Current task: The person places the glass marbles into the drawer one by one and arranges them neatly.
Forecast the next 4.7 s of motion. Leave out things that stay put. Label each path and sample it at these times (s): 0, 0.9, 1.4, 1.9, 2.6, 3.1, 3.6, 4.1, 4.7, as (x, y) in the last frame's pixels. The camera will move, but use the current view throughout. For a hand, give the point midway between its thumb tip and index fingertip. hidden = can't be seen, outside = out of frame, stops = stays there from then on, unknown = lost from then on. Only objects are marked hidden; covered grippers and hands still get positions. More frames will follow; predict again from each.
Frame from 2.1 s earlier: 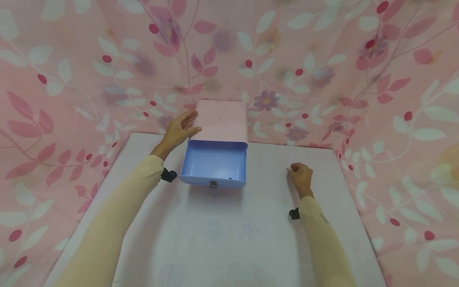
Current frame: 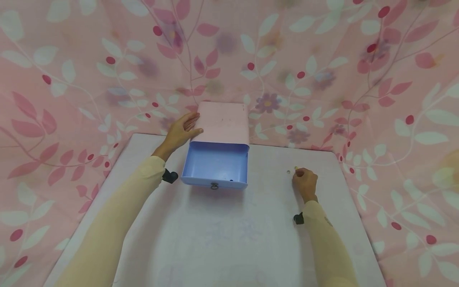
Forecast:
clear glass marble: hidden (281, 153) (259, 151) (238, 156) (228, 169) hidden hidden hidden hidden
right hand: (295, 174) (282, 153) (258, 151) (238, 158) (228, 172) (226, 177) (227, 175) (246, 157) (287, 157)

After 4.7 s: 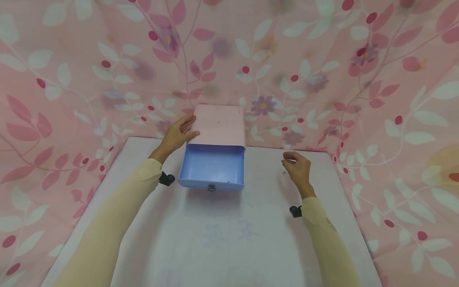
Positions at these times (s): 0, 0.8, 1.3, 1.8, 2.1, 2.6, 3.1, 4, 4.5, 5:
dark green glass marble: hidden hidden hidden hidden hidden (283, 162) (267, 152) (233, 158) (223, 168) hidden
right hand: (282, 158) (293, 175) (293, 177) (294, 178) (294, 174) (283, 160) (267, 150) (232, 159) (223, 173) (222, 177)

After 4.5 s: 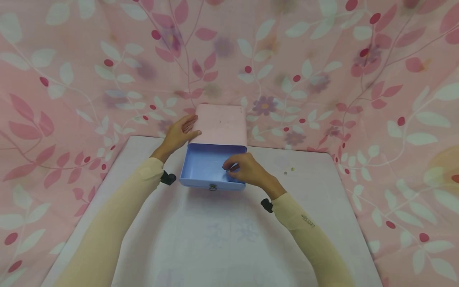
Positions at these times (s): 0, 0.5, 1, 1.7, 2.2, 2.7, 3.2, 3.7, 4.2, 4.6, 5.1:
dark green glass marble: (224, 168) hidden hidden hidden (226, 182) stops
right hand: (225, 172) (223, 176) (223, 178) (224, 174) (239, 158) (262, 157) (280, 165) (285, 169) stops

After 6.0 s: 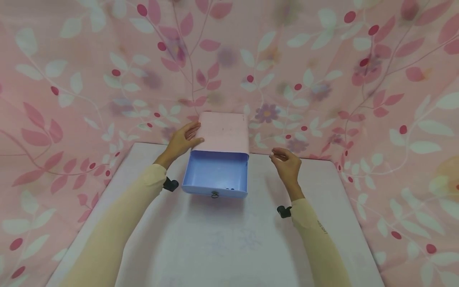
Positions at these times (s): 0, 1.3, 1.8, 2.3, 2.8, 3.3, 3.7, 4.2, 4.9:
grey-green glass marble: (271, 155) (228, 170) (225, 176) (222, 182) (218, 188) stops
right hand: (272, 153) (227, 174) (227, 176) (227, 176) (239, 164) (272, 152) (290, 160) (299, 174) (296, 175)

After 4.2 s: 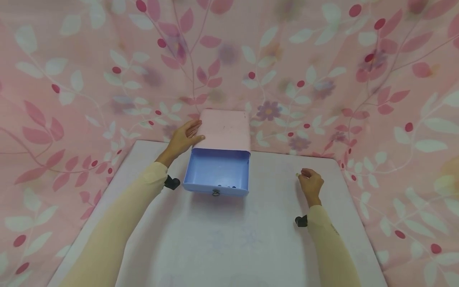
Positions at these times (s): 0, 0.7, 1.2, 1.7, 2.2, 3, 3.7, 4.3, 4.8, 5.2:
yellowish glass marble: (297, 175) hidden hidden (293, 162) (276, 154) (243, 156) (229, 172) hidden hidden hidden
right hand: (301, 173) (298, 173) (295, 176) (293, 163) (276, 153) (244, 157) (232, 175) stops

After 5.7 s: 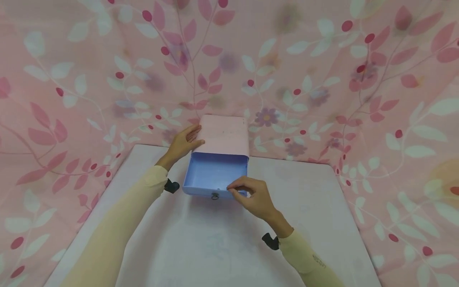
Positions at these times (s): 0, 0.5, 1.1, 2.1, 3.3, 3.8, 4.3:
blue plastic drawer: (216, 176) (216, 176) (216, 176) (217, 176) (220, 163) stops
right hand: (228, 193) (208, 218) (211, 205) (212, 200) (216, 174) (216, 168) (216, 164)

